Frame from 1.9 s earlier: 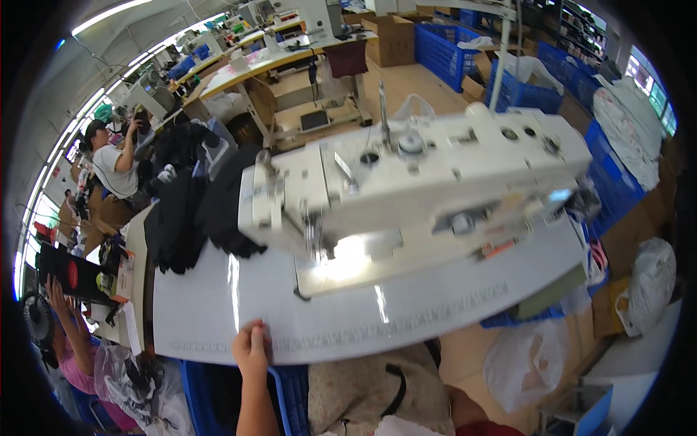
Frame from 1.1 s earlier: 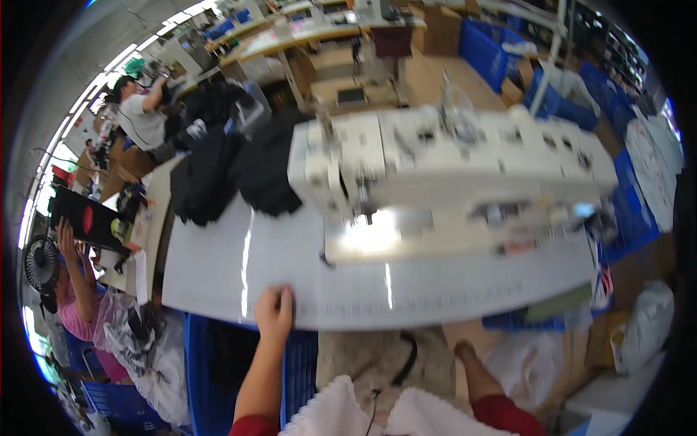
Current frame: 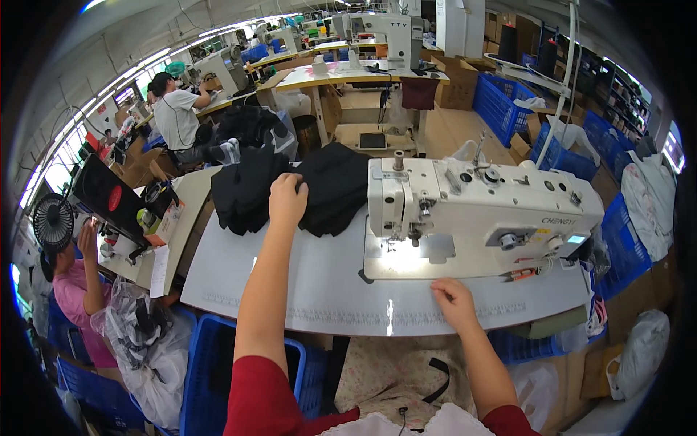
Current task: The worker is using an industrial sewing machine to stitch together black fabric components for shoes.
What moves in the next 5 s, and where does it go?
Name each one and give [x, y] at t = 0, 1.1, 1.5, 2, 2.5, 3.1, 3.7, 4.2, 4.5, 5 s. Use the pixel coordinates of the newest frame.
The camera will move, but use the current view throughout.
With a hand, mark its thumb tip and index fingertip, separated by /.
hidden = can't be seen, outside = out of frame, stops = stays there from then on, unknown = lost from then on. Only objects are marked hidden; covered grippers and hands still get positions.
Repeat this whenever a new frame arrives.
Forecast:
black fabric shoe upper: [332, 178] [340, 169] [337, 149] [378, 154] [369, 156] [385, 259] stops
left hand: [308, 184]/[302, 179] [314, 181]/[290, 171] [312, 163]/[302, 160] [385, 176]/[391, 172] [390, 221]/[391, 205] [376, 255]/[377, 239] [382, 252]/[385, 238] stops
right hand: [437, 293]/[435, 289] [436, 293]/[434, 288] [435, 288]/[431, 283] [431, 211]/[422, 212] [415, 219]/[415, 217] [409, 263]/[418, 254] [415, 243]/[415, 235] [410, 255]/[411, 244] stops

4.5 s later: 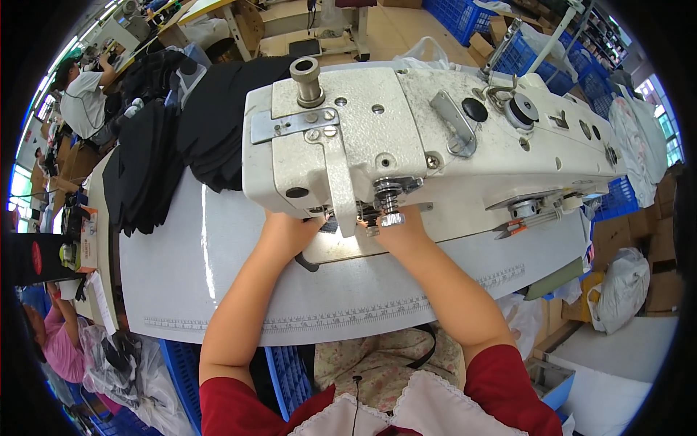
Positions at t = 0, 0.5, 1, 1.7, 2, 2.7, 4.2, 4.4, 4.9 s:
black fabric shoe upper: [330, 226] [331, 227] hidden hidden hidden [242, 84] [175, 296] stops
black fabric shoe upper: hidden hidden hidden hidden hidden hidden [210, 107] [210, 107] [204, 76]
left hand: [321, 215]/[322, 194] [322, 217]/[321, 198] [324, 219]/[319, 198] [317, 209]/[318, 192] [318, 210]/[317, 190] [316, 202]/[317, 187] [164, 257]/[138, 251] [186, 129]/[174, 128] [197, 108]/[186, 102]
right hand: [365, 211]/[362, 195] [365, 212]/[367, 199] [371, 216]/[369, 203] [375, 201]/[366, 188] [370, 197]/[364, 184] [373, 202]/[370, 188] [384, 205]/[391, 203] [381, 219]/[385, 215] [376, 210]/[381, 211]

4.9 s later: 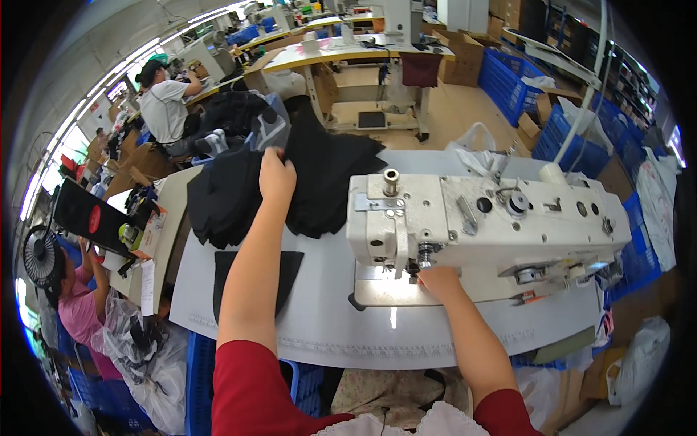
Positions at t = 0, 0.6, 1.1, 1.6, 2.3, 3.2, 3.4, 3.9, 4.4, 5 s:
black fabric shoe upper: [318, 147] [392, 157] [377, 278] [382, 276] [383, 275] [366, 156] stops
left hand: [294, 161]/[285, 154] [383, 227]/[388, 210] [374, 276]/[377, 253] [379, 268]/[382, 249] [380, 273]/[380, 255] [381, 254]/[381, 236] [382, 255]/[383, 236] [381, 255]/[382, 237] [378, 256]/[380, 237] [376, 249]/[377, 236]
right hand: [420, 275]/[424, 276] [415, 234]/[415, 229] [410, 271]/[415, 259] [416, 269]/[413, 257] [416, 271]/[414, 262] [419, 266]/[414, 256] stops

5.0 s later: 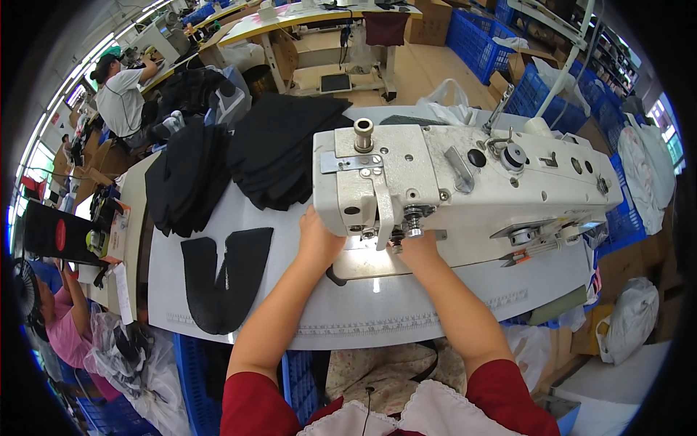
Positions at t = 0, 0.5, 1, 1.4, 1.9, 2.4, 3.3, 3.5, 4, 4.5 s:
black fabric shoe upper: [332, 113] [204, 251] [242, 277] stops
black fabric shoe upper: hidden [283, 137] [283, 137] [289, 130] [328, 103] [354, 244] [357, 247] stops
left hand: [347, 216]/[347, 202] [209, 281]/[204, 278] [231, 164]/[216, 153] [254, 142]/[234, 127] [326, 149]/[330, 140] [352, 237]/[351, 211] [350, 239]/[348, 222] [349, 240]/[348, 223] stops
right hand: [395, 226]/[391, 214] [400, 233]/[399, 222] [402, 238]/[400, 232] [397, 233]/[397, 220] [406, 197]/[400, 202] [393, 220]/[396, 209] [393, 229]/[392, 212] [394, 225]/[391, 211] [395, 226]/[391, 216] [393, 235]/[389, 228]

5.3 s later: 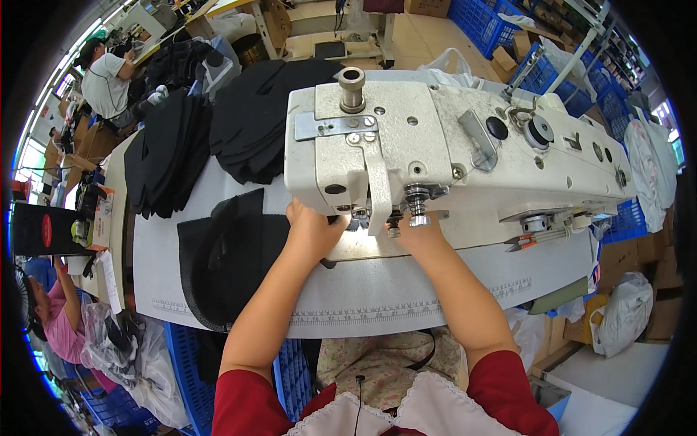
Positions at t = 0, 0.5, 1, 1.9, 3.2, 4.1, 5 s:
black fabric shoe upper: [355, 223] [314, 76] [315, 74] [330, 124] [203, 255] stops
black fabric shoe upper: hidden hidden hidden hidden [263, 101] [293, 89] [294, 85]
left hand: [340, 219]/[340, 201] [340, 207]/[339, 189] [337, 200]/[336, 183] [332, 202]/[328, 192] [182, 230]/[152, 213] [308, 111]/[314, 104] [334, 190]/[335, 166]
right hand: [393, 211]/[387, 195] [381, 215]/[384, 182] [386, 200]/[385, 189] [383, 204]/[396, 188] [396, 210]/[403, 190] [396, 171]/[396, 155] [390, 188]/[391, 168]

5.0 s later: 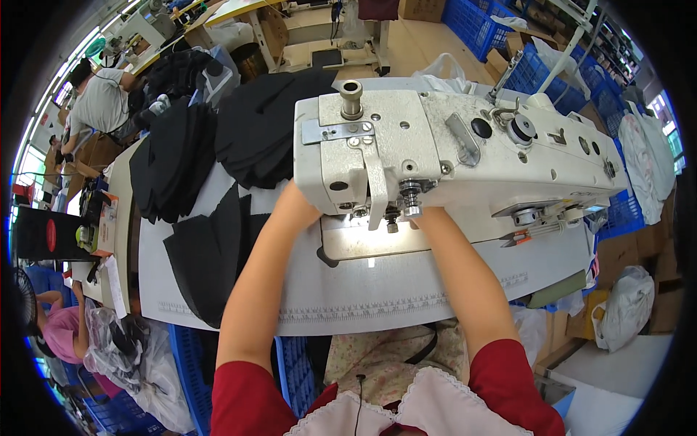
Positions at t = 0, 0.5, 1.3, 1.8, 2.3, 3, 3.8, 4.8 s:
black fabric shoe upper: [300, 93] [348, 224] [355, 225] [356, 225] [355, 226] [301, 87] [298, 91] [198, 219]
left hand: [338, 192]/[339, 169] [343, 217]/[342, 195] [355, 209]/[349, 187] [349, 219]/[346, 197] [345, 226]/[344, 204] [343, 206]/[342, 185] [345, 203]/[345, 185] [186, 257]/[181, 264]
right hand: [391, 189]/[392, 171] [396, 216]/[400, 205] [397, 202]/[394, 195] [398, 207]/[396, 207] [396, 209]/[391, 205] [396, 204]/[392, 202] [391, 206]/[388, 203] [401, 214]/[409, 188]

